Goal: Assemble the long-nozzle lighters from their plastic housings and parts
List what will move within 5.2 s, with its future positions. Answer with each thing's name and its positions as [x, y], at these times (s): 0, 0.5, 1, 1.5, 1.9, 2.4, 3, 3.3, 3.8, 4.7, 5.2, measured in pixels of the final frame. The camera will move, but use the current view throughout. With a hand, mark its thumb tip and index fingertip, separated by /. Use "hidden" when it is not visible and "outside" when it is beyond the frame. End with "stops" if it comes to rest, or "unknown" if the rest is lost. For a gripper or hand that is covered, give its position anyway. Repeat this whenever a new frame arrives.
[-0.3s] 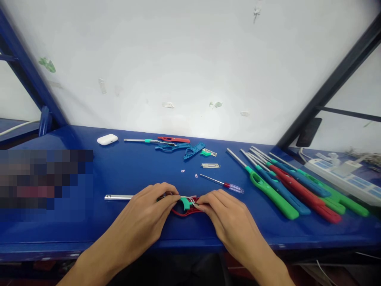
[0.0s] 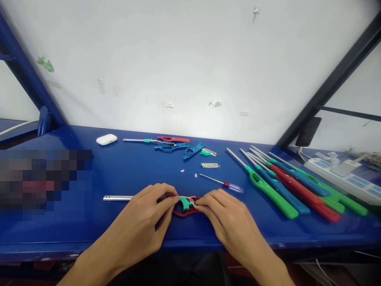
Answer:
open red lighter with metal nozzle and green trigger: [184, 205] [185, 206] [186, 207] [186, 207] [186, 207] [189, 213] [190, 213] [190, 214] [190, 214] [188, 213] [183, 213]
clear plastic fuel tank: [210, 165] [210, 165] [210, 165] [210, 165] [210, 165] [210, 165] [210, 165] [210, 165] [210, 165] [206, 164] [233, 145]
left hand: [171, 203]/[183, 202] [174, 209]/[190, 204] [178, 213]/[189, 210] [176, 212]/[191, 208] [175, 213]/[191, 210] [175, 218]/[195, 214] [176, 218]/[193, 219] [174, 219]/[194, 216] [174, 220]/[197, 213] [171, 217]/[193, 205] [169, 173]/[177, 172]
right hand: [199, 205]/[196, 211] [200, 205]/[196, 211] [197, 212]/[195, 216] [205, 211]/[195, 210] [209, 219]/[193, 216] [200, 205]/[193, 200] [204, 201]/[199, 208] [204, 201]/[200, 208] [200, 204]/[197, 210] [209, 165]/[206, 164] [237, 150]/[226, 145]

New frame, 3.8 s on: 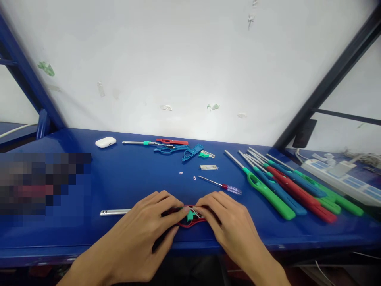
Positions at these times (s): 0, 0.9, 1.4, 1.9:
clear plastic fuel tank: [208, 167] [204, 166] [231, 147] [227, 154]
left hand: [173, 223]/[195, 215] [170, 220]/[191, 207] [168, 176]/[176, 175] [185, 173]/[183, 165]
right hand: [198, 207]/[196, 212] [208, 167]/[205, 167] [235, 152]/[224, 148] [227, 159]/[221, 156]

